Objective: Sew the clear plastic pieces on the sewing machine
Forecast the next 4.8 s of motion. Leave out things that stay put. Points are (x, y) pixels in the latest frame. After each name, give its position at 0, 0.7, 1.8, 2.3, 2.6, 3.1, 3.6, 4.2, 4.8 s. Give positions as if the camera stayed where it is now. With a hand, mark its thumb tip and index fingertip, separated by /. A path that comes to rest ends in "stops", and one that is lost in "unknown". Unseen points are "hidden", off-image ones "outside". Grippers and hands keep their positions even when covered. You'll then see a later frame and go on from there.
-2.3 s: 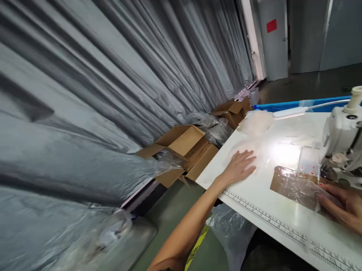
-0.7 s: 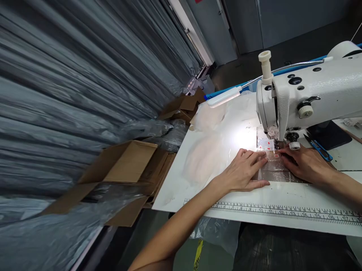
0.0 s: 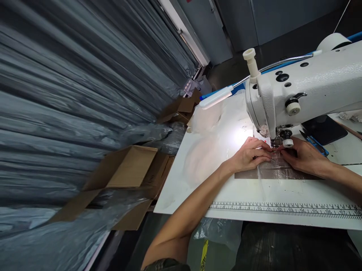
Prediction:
left hand: (271, 158)/(271, 160) (268, 156)/(269, 159) (268, 177)/(266, 168) (259, 156)/(259, 161) (262, 161)/(263, 161) (266, 164)/(268, 164) (266, 165)/(269, 165) (264, 164)/(266, 164) (265, 165)/(266, 165)
right hand: (281, 150)/(275, 153) (271, 161)/(271, 163) (275, 158)/(270, 152) (281, 158)/(270, 158) (279, 169)/(267, 170) (280, 167)/(267, 170) (278, 168)/(268, 171) (279, 159)/(267, 153) (280, 159)/(269, 153)

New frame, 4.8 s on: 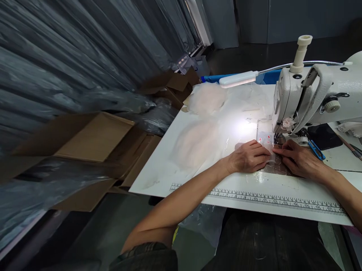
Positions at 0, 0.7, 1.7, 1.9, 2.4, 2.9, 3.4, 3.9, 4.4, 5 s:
left hand: (268, 159)/(268, 160) (267, 159)/(266, 160) (268, 160)/(267, 160) (269, 160)/(267, 160) (268, 159)/(267, 160) (268, 158)/(266, 150) (270, 159)/(270, 146) (271, 151)/(272, 141) (270, 151)/(273, 140) (267, 152)/(268, 148)
right hand: (282, 156)/(270, 149) (289, 153)/(276, 150) (286, 154)/(273, 147) (289, 152)/(274, 147) (283, 159)/(269, 156) (283, 161)/(270, 159) (283, 161)/(270, 158) (283, 157)/(272, 154) stops

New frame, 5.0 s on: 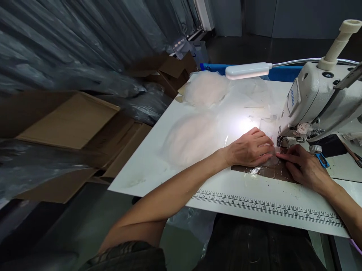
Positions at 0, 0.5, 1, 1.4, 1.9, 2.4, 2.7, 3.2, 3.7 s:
translucent plastic piece: (274, 152) (274, 157) (274, 152) (274, 147) (274, 145) (273, 141) (272, 139) (270, 136) (266, 130)
left hand: (271, 156)/(271, 151) (269, 164)/(271, 162) (270, 165)/(268, 163) (270, 164)/(269, 160) (271, 163)/(273, 152) (271, 162)/(275, 147) (272, 162)/(274, 141) (271, 161)/(276, 138) (270, 140)/(263, 122)
right hand: (287, 160)/(274, 155) (287, 160)/(275, 154) (286, 161)/(275, 154) (284, 159)/(276, 151) (283, 159)/(276, 151) (284, 158)/(277, 148) (291, 147)/(288, 156) (294, 150)/(298, 155) (291, 158)/(287, 149)

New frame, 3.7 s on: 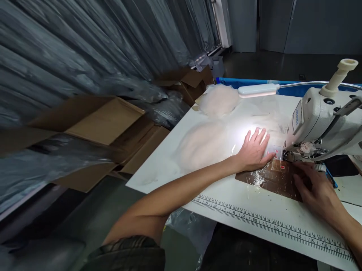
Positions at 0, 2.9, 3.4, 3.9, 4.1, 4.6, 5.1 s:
translucent plastic piece: hidden (247, 198) (258, 197) (293, 204) (290, 202) (276, 196) (267, 164)
left hand: (275, 153)/(269, 135) (259, 178)/(261, 171) (258, 177)/(260, 174) (277, 195)/(274, 187) (289, 199)/(278, 180) (300, 203)/(279, 177) (263, 142)/(265, 139)

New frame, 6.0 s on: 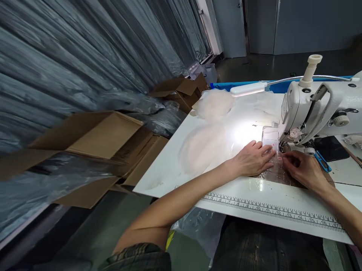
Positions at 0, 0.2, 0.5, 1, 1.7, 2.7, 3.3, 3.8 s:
left hand: (274, 164)/(275, 153) (270, 155)/(273, 149) (270, 176)/(279, 165) (272, 167)/(279, 161) (275, 166)/(272, 166) (273, 163)/(272, 166) stops
right hand: (282, 158)/(280, 159) (279, 160)/(281, 160) (280, 164)/(279, 163) (279, 168)/(274, 165) (282, 162)/(274, 154) (284, 164)/(275, 156) (284, 165)/(274, 157) (291, 161)/(279, 159)

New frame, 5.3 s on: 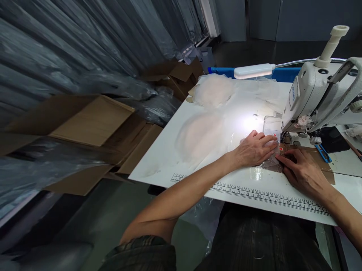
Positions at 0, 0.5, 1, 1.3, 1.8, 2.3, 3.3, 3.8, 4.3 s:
translucent plastic piece: (274, 155) (276, 151) (276, 149) stops
left hand: (275, 151)/(276, 144) (277, 149)/(277, 143) (277, 148)/(276, 141) (276, 147)/(279, 138) (277, 149)/(280, 142) (277, 148)/(280, 141) (277, 148)/(277, 144) (275, 156)/(275, 158) (274, 157)/(273, 157)
right hand: (285, 163)/(276, 156) (286, 158)/(277, 153) (287, 157)/(278, 151) stops

